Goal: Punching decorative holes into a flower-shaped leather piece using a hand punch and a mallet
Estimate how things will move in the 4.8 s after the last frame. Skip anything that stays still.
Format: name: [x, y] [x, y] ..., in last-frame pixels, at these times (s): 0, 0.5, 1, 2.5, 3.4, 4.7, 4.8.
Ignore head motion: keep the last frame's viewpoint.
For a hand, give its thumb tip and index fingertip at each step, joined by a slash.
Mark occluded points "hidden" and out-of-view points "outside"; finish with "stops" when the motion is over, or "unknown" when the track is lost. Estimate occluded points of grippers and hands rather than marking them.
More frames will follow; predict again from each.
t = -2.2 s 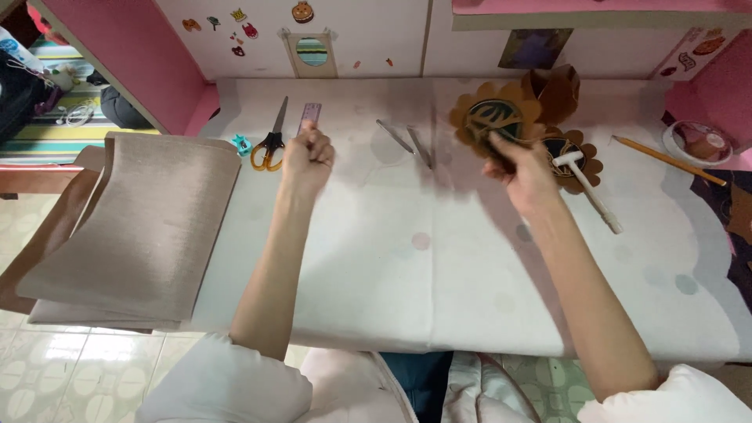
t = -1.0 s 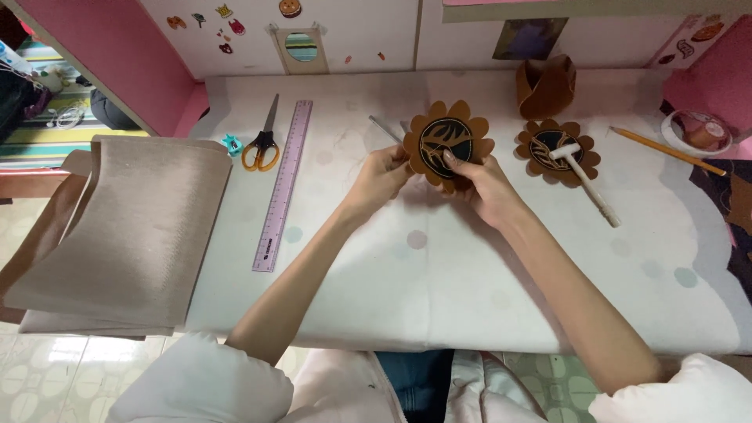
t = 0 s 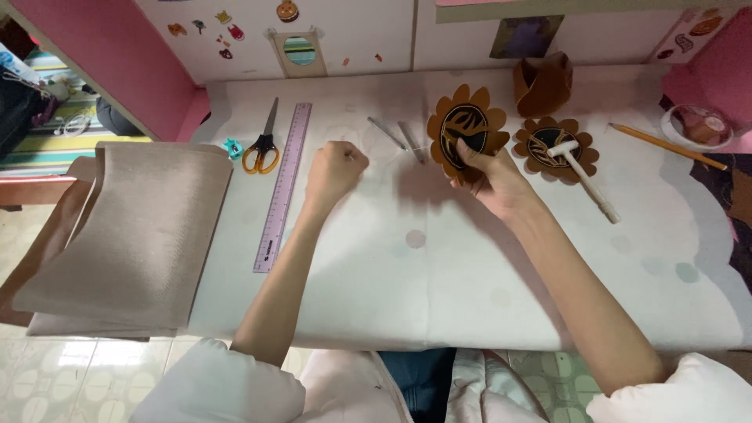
brown leather flower with black center: [465, 133] [534, 115] [482, 127] [452, 146] [448, 146] [443, 151] [439, 155]
sewing needle with light thread: [365, 159] [338, 167] [333, 117] [435, 158] [411, 160] [428, 159] [425, 162]
left hand: [360, 160]/[363, 162] [332, 165]/[330, 172] [329, 126]/[337, 99] [427, 163]/[436, 162] [416, 166]/[429, 164] [420, 161]/[424, 155] [421, 162]/[426, 161]
right hand: [455, 139]/[453, 139] [522, 122]/[518, 128] [473, 126]/[472, 138] [456, 156]/[449, 165] [429, 154]/[444, 162] [432, 161]/[438, 174] [433, 164]/[438, 175]

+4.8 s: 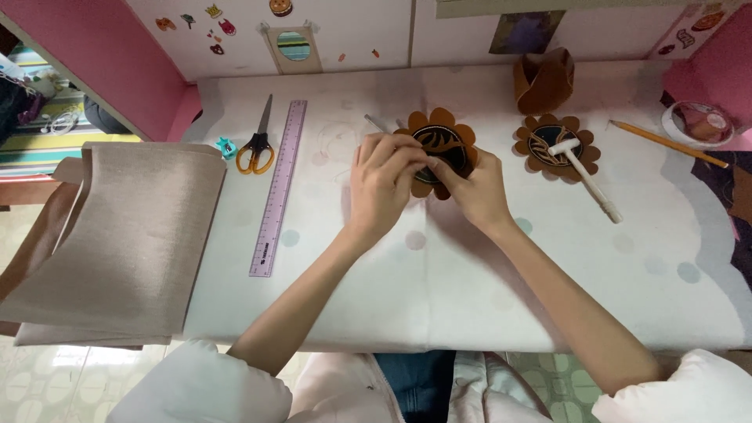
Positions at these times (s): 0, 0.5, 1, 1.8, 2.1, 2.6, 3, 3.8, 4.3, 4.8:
brown leather flower with black center: [438, 152] [612, 88] [448, 152] [439, 141] [440, 143] [441, 145] [441, 144] [433, 153] [512, 115] [665, 112]
sewing needle with light thread: [424, 159] [270, 128] [400, 148] [402, 147] [404, 148] [399, 153] [399, 147] [419, 164] [303, 100] [176, 118]
left hand: [420, 158]/[425, 158] [268, 131]/[273, 139] [403, 143]/[410, 144] [391, 147]/[405, 154] [393, 148]/[406, 150] [396, 155]/[412, 131] [397, 150]/[400, 125] [416, 169]/[422, 165] [308, 103]/[306, 104] [178, 117]/[175, 118]
right hand: [431, 161]/[437, 172] [598, 98]/[617, 104] [445, 153]/[456, 141] [441, 145]/[452, 150] [437, 145]/[450, 154] [425, 149]/[448, 164] [419, 146]/[445, 162] [427, 155]/[436, 166] [501, 124]/[535, 132] [646, 113]/[679, 122]

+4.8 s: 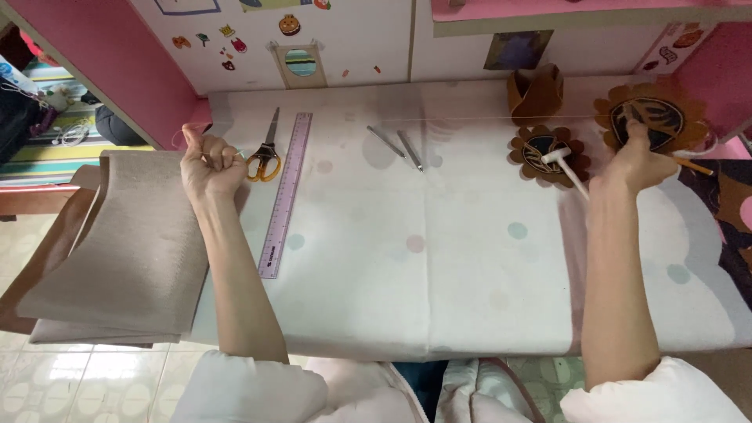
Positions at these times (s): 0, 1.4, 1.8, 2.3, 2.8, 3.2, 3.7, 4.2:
brown leather flower with black center: [650, 121] [433, 155] [433, 156] [426, 166] [429, 162] [429, 165] [429, 163] [423, 169]
sewing needle with light thread: [187, 127] [414, 169] [414, 168] [410, 171] [412, 172] [412, 173] [411, 173] [407, 178]
left hand: [188, 126]/[185, 127] [407, 176]/[413, 174] [406, 176]/[413, 174] [400, 180]/[408, 176] [404, 183]/[409, 180] [403, 183]/[408, 181] [404, 181]/[408, 182] [400, 186]/[405, 184]
right hand: [632, 123]/[664, 131] [424, 165]/[431, 172] [426, 165]/[432, 172] [422, 172]/[425, 168] [420, 174]/[424, 177] [426, 177]/[433, 182] [415, 173]/[431, 189] [425, 178]/[435, 193]

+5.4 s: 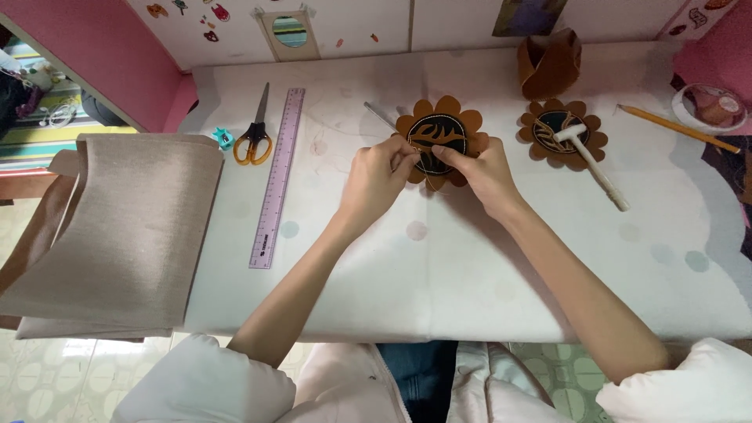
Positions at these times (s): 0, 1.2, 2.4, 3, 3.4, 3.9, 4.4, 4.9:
brown leather flower with black center: [438, 141] [436, 146] [430, 146] [563, 81] [526, 88] [450, 131] [567, 72] [492, 100]
sewing needle with light thread: [418, 153] [415, 155] hidden [305, 106] [370, 110] [401, 136] [306, 112] [367, 110]
left hand: [412, 161]/[414, 162] [409, 166]/[408, 167] [407, 158]/[404, 158] [302, 104]/[306, 113] [366, 109]/[376, 112] [403, 149]/[407, 147] [306, 119]/[306, 116] [361, 117]/[368, 110]
right hand: [424, 149]/[440, 164] [435, 156]/[444, 174] [418, 153]/[427, 154] [555, 82]/[558, 78] [515, 112]/[504, 110] [445, 137]/[440, 144] [561, 91]/[551, 84] [484, 109]/[482, 111]

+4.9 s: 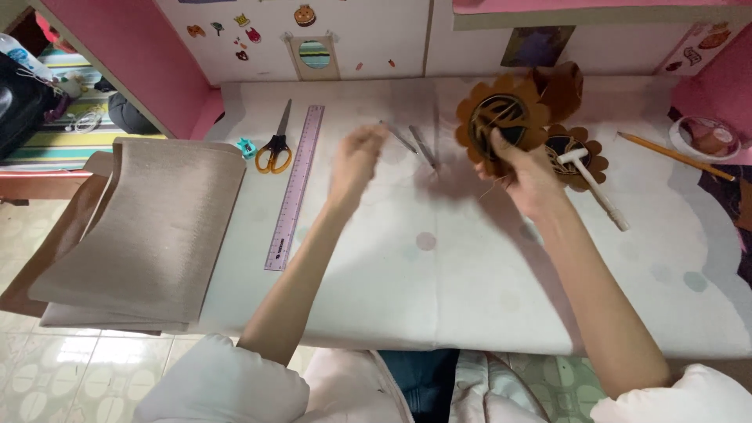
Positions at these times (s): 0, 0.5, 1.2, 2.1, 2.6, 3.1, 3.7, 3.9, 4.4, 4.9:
brown leather flower with black center: [501, 123] [450, 156] [444, 163] [454, 157] [452, 159] [457, 157] [471, 150] [506, 133] [477, 150] [479, 148]
sewing needle with light thread: [383, 128] [435, 167] [427, 169] [437, 169] [431, 164] [413, 145] [369, 129] [360, 128] [432, 165] [439, 163]
left hand: [378, 135]/[384, 129] [435, 177]/[431, 161] [427, 171]/[421, 169] [433, 177]/[432, 165] [423, 169]/[429, 165] [412, 151]/[417, 144] [367, 128]/[373, 134] [350, 128]/[365, 130] [419, 156]/[430, 151] [433, 165]/[441, 159]
right hand: [493, 132]/[491, 133] [439, 163]/[450, 180] [434, 174]/[443, 187] [445, 170]/[448, 177] [439, 170]/[443, 181] [445, 165]/[452, 176] [461, 154]/[472, 162] [490, 134]/[505, 140] [471, 144]/[469, 154] [465, 155]/[464, 160]

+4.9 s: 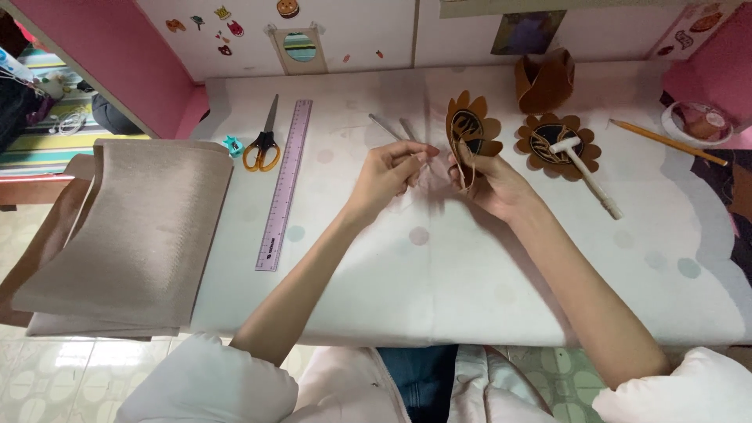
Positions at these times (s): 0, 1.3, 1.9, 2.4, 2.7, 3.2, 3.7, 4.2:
brown leather flower with black center: [469, 139] [456, 151] [454, 150] [450, 146] [452, 145] [451, 148] [446, 147] [444, 153]
sewing needle with light thread: [429, 155] [433, 160] [431, 159] [409, 157] [410, 160] [413, 158] [406, 157] hidden
right hand: [455, 146]/[454, 151] [450, 165]/[442, 161] [450, 160]/[448, 165] [435, 149]/[442, 160] [438, 146]/[445, 156] [444, 145]/[445, 153] [433, 158]/[438, 151] [426, 167]/[435, 154]

